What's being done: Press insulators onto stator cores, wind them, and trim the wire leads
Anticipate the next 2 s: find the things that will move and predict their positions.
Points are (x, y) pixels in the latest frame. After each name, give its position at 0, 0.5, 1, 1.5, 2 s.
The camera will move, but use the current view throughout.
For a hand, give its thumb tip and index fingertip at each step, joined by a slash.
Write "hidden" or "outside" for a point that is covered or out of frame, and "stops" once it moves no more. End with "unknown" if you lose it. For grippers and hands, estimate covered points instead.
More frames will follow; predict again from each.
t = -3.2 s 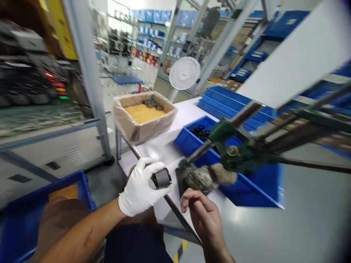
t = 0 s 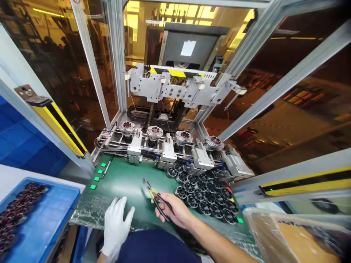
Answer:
green-handled wire cutters: (156, 198) (146, 137) (139, 139) (141, 157) (173, 141)
left hand: (129, 210)/(125, 201) (128, 207)/(127, 199) (127, 205)/(128, 199) (127, 204)/(128, 199) (128, 202)/(127, 196)
right hand: (159, 192)/(150, 199) (145, 141)/(142, 139) (137, 138)/(137, 139) (147, 158)/(144, 160) (174, 143)/(171, 145)

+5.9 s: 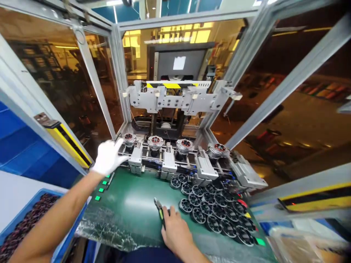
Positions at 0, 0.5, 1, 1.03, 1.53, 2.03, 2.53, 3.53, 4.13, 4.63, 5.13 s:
copper-wound stator: (129, 137) (126, 138) (126, 139) (128, 143) (129, 207) (129, 208) (129, 199) stops
copper-wound stator: (156, 140) (156, 140) (156, 140) (156, 140) (154, 139) (151, 142) (144, 200) (140, 201) stops
copper-wound stator: (185, 144) (185, 144) (185, 144) (185, 144) (185, 144) (185, 144) (185, 144) (191, 138) (120, 215) (127, 213) hidden
copper-wound stator: (219, 148) (219, 148) (219, 148) (219, 148) (219, 148) (219, 148) (219, 148) (219, 148) (221, 146) (193, 164) (142, 212)
left hand: (127, 158)/(122, 144) (132, 142)/(130, 133) (129, 146)/(126, 143) (129, 153)/(127, 151) (127, 215)/(125, 202) (129, 218)/(122, 199) (130, 211)/(123, 192) (193, 143)/(187, 139) (116, 222)/(122, 219) (129, 221)/(129, 218) (144, 209)/(142, 197)

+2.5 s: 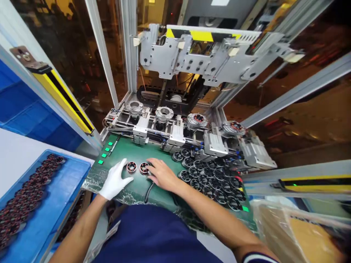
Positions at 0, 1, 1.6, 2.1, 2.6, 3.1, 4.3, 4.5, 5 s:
copper-wound stator: (197, 119) (209, 109) (122, 178) (127, 178) hidden hidden (128, 177) stops
copper-wound stator: (234, 128) (234, 128) (237, 122) (203, 138) (142, 177) hidden (136, 186) stops
black unwound stator core: hidden hidden hidden hidden hidden (173, 175) (134, 105) stops
left hand: (130, 176)/(124, 160) (208, 114)/(201, 111) (118, 184)/(123, 181) (129, 184)/(130, 181) (145, 176)/(143, 166) (153, 187)/(151, 167) (122, 182)/(119, 174) stops
right hand: (151, 176)/(149, 170) (175, 171)/(179, 164) (227, 117)/(233, 119) (204, 145)/(204, 147) (160, 181)/(159, 179) (173, 180)/(174, 181) (133, 107)/(132, 106) stops

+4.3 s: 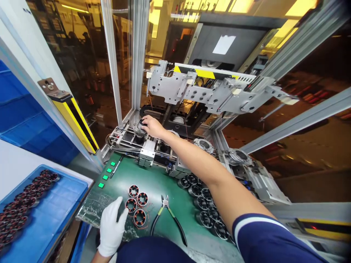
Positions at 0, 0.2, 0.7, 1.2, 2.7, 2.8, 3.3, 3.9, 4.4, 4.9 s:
black unwound stator core: hidden hidden hidden hidden (171, 212) (164, 209) (174, 129) (174, 129) (175, 132) (177, 129)
left hand: (124, 210)/(122, 199) (125, 210)/(122, 199) (126, 210)/(122, 199) (127, 210)/(123, 199) (180, 225)/(166, 200) (172, 222)/(157, 194) (118, 201)/(109, 191) (120, 200)/(113, 189) (121, 199)/(114, 189) unknown
right hand: (142, 127)/(141, 126) (141, 127)/(141, 126) (142, 127)/(141, 127) (148, 131)/(140, 127) (180, 221)/(172, 220) (175, 215)/(169, 214) (175, 132)/(173, 132) (174, 134)/(173, 133) (175, 144)/(173, 133) (224, 227)/(226, 223)

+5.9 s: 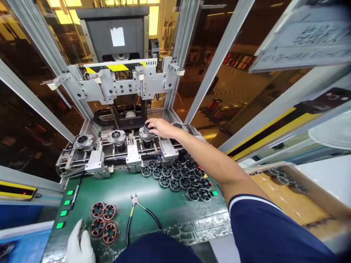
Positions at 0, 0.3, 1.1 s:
left hand: (86, 231)/(80, 221) (88, 228)/(83, 217) (89, 227)/(84, 215)
right hand: (149, 131)/(147, 130) (149, 131)/(148, 131) (157, 149)/(155, 138)

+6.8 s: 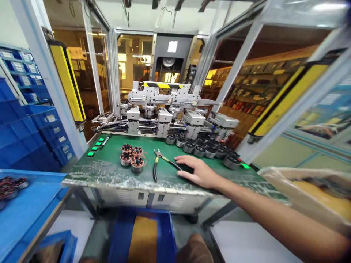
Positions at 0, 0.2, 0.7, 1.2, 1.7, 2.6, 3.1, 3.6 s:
copper-wound stator: (127, 150) (127, 150) (127, 150) (127, 150) (127, 150) (126, 149) (123, 161) (122, 164)
copper-wound stator: (138, 153) (138, 153) (138, 153) (138, 153) (138, 153) (139, 151) (143, 152) (146, 151)
copper-wound stator: (126, 159) (126, 159) (120, 163) (103, 165) (105, 165) (108, 168) stops
right hand: (176, 171)/(175, 164) (176, 161)/(179, 162) (133, 174)/(135, 163) (126, 170)/(124, 164) (128, 172)/(127, 174) (140, 161)/(138, 155) (138, 169)/(134, 170) (148, 163)/(147, 152)

